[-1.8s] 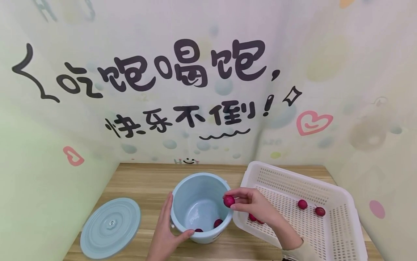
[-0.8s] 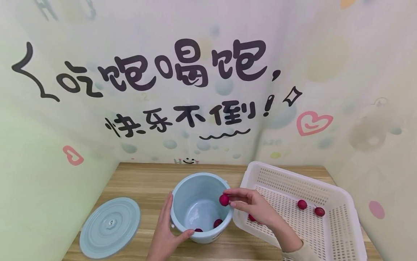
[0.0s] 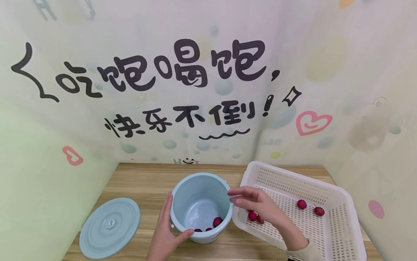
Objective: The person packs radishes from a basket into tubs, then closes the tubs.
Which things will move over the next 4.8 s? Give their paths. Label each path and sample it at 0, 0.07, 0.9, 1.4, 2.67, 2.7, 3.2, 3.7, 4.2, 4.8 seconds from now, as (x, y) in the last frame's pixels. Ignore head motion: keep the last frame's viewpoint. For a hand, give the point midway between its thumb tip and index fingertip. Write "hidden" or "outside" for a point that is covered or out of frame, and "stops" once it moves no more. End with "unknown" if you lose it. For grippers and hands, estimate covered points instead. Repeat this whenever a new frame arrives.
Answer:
right hand: (232, 197) (232, 197) (238, 195) (241, 192) (247, 185) (247, 185) (250, 183) (252, 182) (253, 181) (253, 185)

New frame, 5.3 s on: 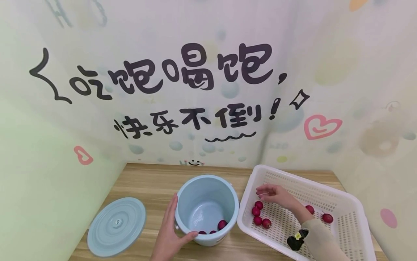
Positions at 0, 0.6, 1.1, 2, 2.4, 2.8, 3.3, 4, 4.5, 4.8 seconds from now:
red radish: (259, 205) (259, 204) (259, 205) (259, 204) (261, 202) (262, 200) (262, 197) (261, 194) (255, 194) (249, 194)
right hand: (258, 194) (257, 203) (257, 203) (258, 204) (260, 201) (260, 199) (261, 196) (260, 194) (254, 192) (249, 192)

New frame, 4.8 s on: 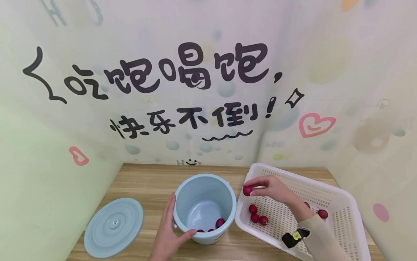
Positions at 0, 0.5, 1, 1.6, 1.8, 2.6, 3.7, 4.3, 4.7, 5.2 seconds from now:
red radish: (247, 191) (240, 192) (235, 192) (227, 195) (190, 224) stops
right hand: (246, 190) (239, 191) (234, 191) (229, 187) (229, 187) (240, 186) (250, 185) (254, 185) (257, 187) (259, 194)

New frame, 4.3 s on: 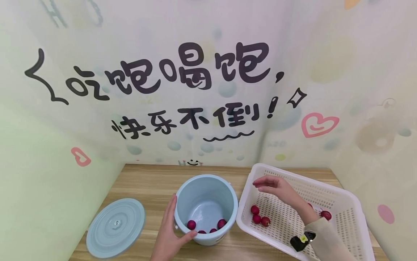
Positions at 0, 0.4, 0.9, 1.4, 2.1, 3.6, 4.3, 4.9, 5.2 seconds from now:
red radish: (266, 221) (266, 221) (266, 221) (266, 221) (265, 220) (265, 218) (262, 211) (261, 206) (260, 204)
right hand: (255, 186) (259, 188) (261, 195) (261, 204) (264, 217) (265, 216) (263, 210) (261, 205) (261, 202)

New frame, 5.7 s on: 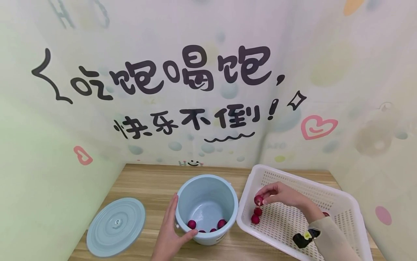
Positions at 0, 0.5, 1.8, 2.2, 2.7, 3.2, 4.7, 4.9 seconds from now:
red radish: (259, 200) (257, 199) (242, 199) (239, 198) (236, 198) (234, 198) (203, 205) (203, 205)
right hand: (259, 199) (257, 199) (243, 198) (238, 197) (235, 196) (234, 196) (243, 194) (245, 194)

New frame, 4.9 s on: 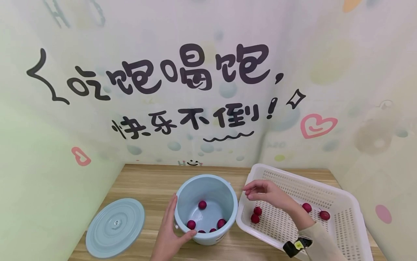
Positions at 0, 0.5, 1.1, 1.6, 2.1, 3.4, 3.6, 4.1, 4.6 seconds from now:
right hand: (244, 194) (248, 193) (251, 191) (254, 190) (256, 194) (254, 205) (255, 207) stops

